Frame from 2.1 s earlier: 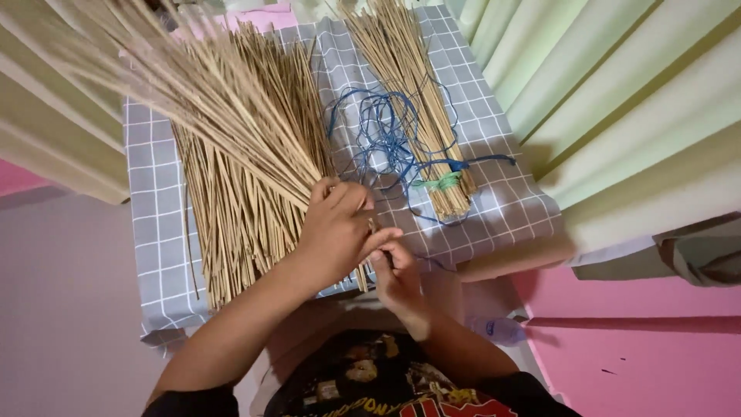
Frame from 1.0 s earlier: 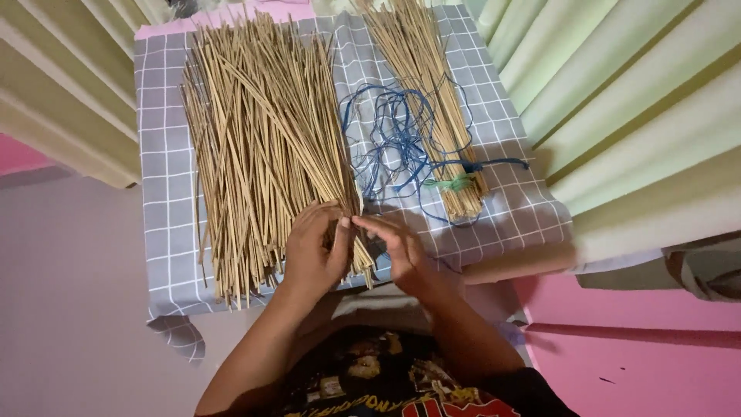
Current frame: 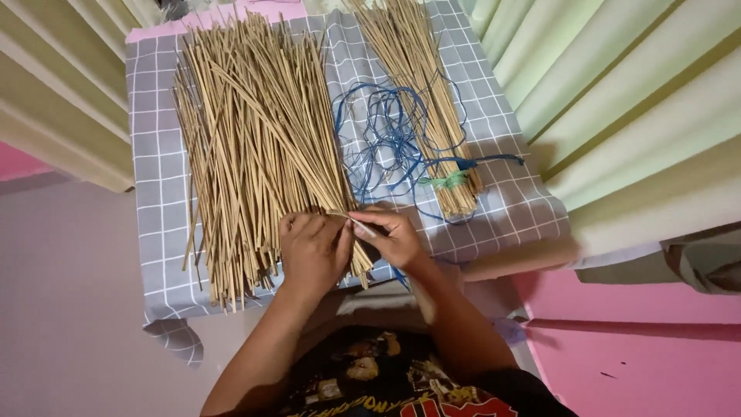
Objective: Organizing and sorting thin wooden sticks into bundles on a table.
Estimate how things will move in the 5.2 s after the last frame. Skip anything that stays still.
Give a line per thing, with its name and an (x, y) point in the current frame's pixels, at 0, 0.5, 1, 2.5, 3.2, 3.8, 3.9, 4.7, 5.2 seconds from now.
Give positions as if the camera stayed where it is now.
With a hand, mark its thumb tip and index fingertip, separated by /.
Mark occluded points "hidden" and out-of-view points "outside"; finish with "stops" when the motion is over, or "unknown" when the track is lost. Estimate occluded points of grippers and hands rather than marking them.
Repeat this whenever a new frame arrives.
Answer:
small tied bundle of wooden sticks: (296, 160) (297, 160) (299, 159) (299, 160) (293, 159) (294, 152) (295, 154) (322, 126) (380, 112)
pale tying strip: (357, 224) (343, 229) (350, 232) (348, 231) (337, 215) (343, 226) (339, 228) (390, 210) (457, 213)
left hand: (349, 222)/(347, 221) (337, 234)/(347, 215) (348, 241)/(353, 230) (349, 232)/(344, 215) (308, 212)/(298, 207) (331, 234)/(330, 220) (314, 231)/(311, 215) (196, 227)/(195, 223) (185, 229)/(184, 223)
right hand: (352, 232)/(347, 216) (355, 230)/(349, 228) (354, 235)/(351, 230) (356, 231)/(355, 223) (391, 208)/(411, 225) (336, 245)/(342, 209) (333, 252)/(336, 210) (405, 217)/(407, 194) (455, 242)/(475, 215)

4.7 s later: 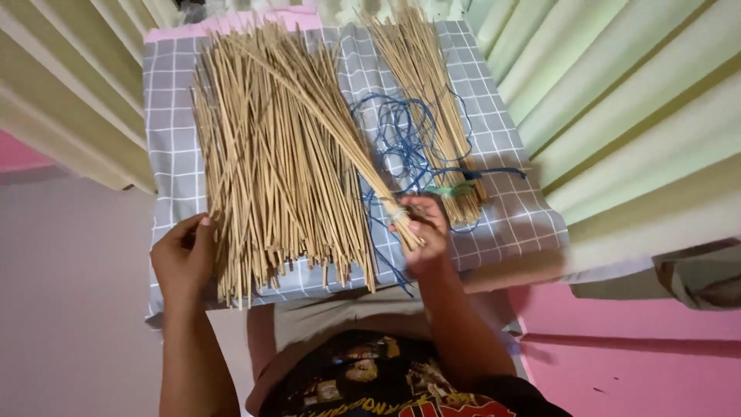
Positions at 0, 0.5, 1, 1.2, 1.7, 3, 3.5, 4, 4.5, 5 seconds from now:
small tied bundle of wooden sticks: (333, 130) (393, 117) (479, 102) (477, 107) (481, 113) (619, 110) (633, 157) (559, 105) (529, 98) (502, 99)
pale tying strip: (397, 214) (464, 218) hidden hidden hidden hidden hidden hidden hidden hidden
right hand: (412, 221)/(414, 199) (462, 247)/(482, 221) (497, 182)/(501, 173) (494, 182)/(494, 175) (500, 183)/(493, 177) (525, 164)/(534, 177) (526, 176)/(540, 204) (508, 163)/(518, 183) (500, 178)/(514, 166) (494, 173)/(508, 155)

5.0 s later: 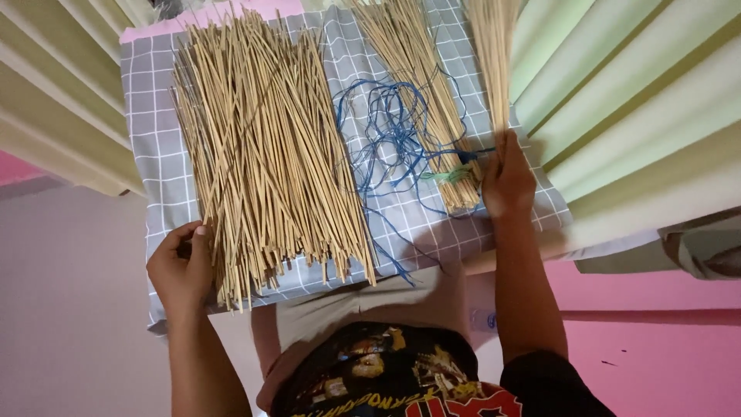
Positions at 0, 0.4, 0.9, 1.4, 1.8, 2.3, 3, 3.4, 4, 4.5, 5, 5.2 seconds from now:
small tied bundle of wooden sticks: (496, 75) (462, 80) (462, 84) (460, 89) stops
handful of loose wooden sticks: hidden hidden hidden hidden hidden hidden hidden hidden hidden hidden (175, 182) (138, 169)
left hand: (200, 232)/(200, 227) (198, 232)/(199, 228) (198, 234)/(199, 229) (196, 234)/(198, 230) (197, 234)/(198, 230) (198, 235)/(198, 230) (197, 234)/(197, 229) (195, 233)/(195, 227) (196, 233)/(197, 227) (220, 233)/(197, 221) (181, 237)/(166, 218) (165, 236)/(143, 213)
right hand: (490, 155)/(504, 134) (485, 160)/(497, 146) (494, 155)/(502, 146) (486, 173)/(489, 157) (501, 196)/(491, 153) (488, 193)/(482, 162) (496, 200)/(482, 167) (498, 186)/(484, 166) (492, 182)/(478, 165) (494, 184)/(483, 166) stops

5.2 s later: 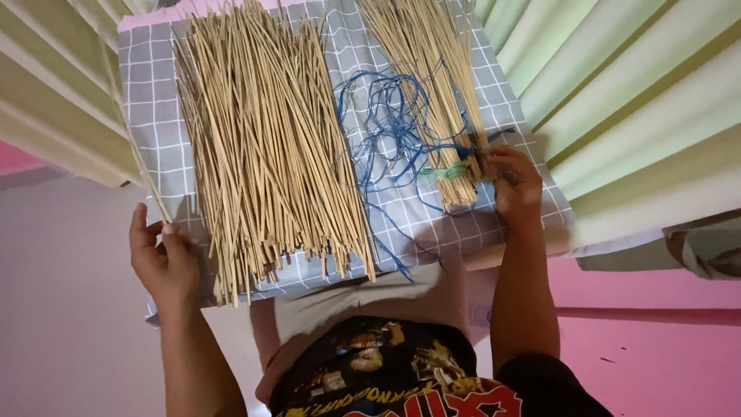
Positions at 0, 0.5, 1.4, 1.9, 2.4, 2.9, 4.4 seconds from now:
handful of loose wooden sticks: (141, 162) (203, 177) (165, 181) (195, 184) (198, 183) (198, 183) (191, 174)
left hand: (168, 230)/(146, 207) (226, 222)/(202, 224) (204, 216)/(196, 224) (213, 227)/(209, 241) (217, 229)/(213, 248) (222, 224)/(209, 250) (212, 225)/(203, 241)
right hand: (498, 184)/(490, 163) (493, 180)/(484, 162) (496, 179)/(486, 160) (497, 179)/(486, 160) (496, 178)/(486, 160) (496, 178)/(485, 161) (499, 383)/outside

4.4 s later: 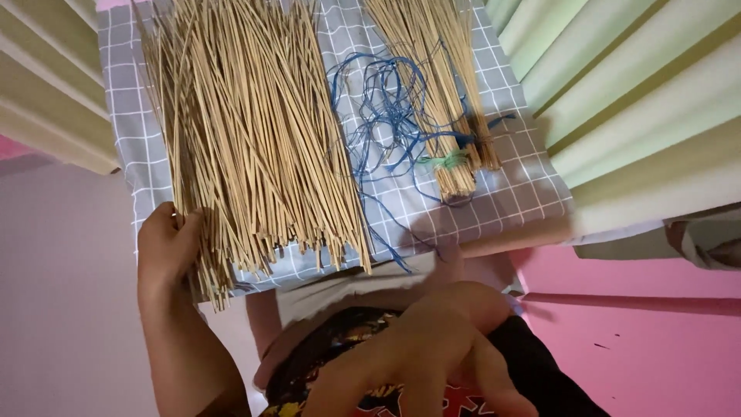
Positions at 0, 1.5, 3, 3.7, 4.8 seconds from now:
handful of loose wooden sticks: (179, 162) (189, 166) (138, 142) (173, 159) (302, 135)
left hand: (203, 215)/(195, 232) (207, 209)/(197, 235) (174, 207)/(172, 203) (202, 208)/(202, 206) (311, 171)/(311, 176)
right hand: (501, 382)/outside (447, 258)/(357, 260) (395, 103)/(346, 104) (375, 102)/(337, 108) (338, 127)/(319, 122)

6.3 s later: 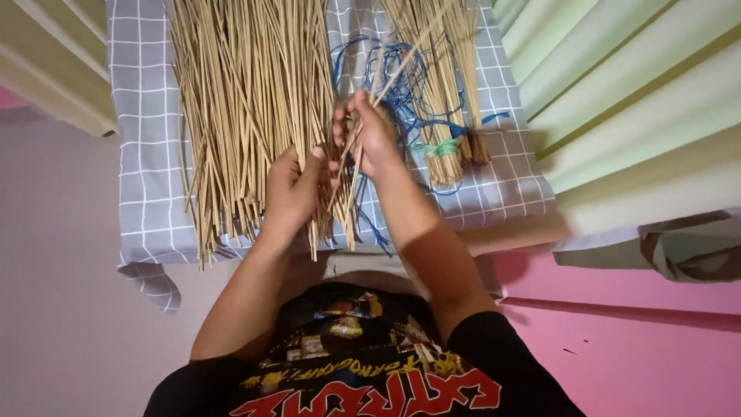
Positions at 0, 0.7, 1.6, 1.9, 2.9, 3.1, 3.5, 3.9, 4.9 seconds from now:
handful of loose wooden sticks: (315, 116) (321, 114) (325, 116) (326, 115) (330, 113) (334, 114) (338, 114) (349, 116) (361, 119)
left hand: (317, 148)/(325, 161) (325, 158)/(330, 168) (322, 155)/(322, 170) (329, 157)/(320, 171) (320, 153)/(323, 173) (324, 154)/(326, 174) (327, 160)/(329, 176) (331, 162)/(330, 173) (328, 160)/(331, 179)
right hand: (361, 92)/(347, 105) (341, 102)/(341, 117) (339, 106)/(340, 115) (332, 111)/(338, 116) (352, 98)/(344, 106) (360, 93)/(348, 103) (348, 101)/(347, 119) (354, 94)/(351, 117) (364, 92)/(357, 112)

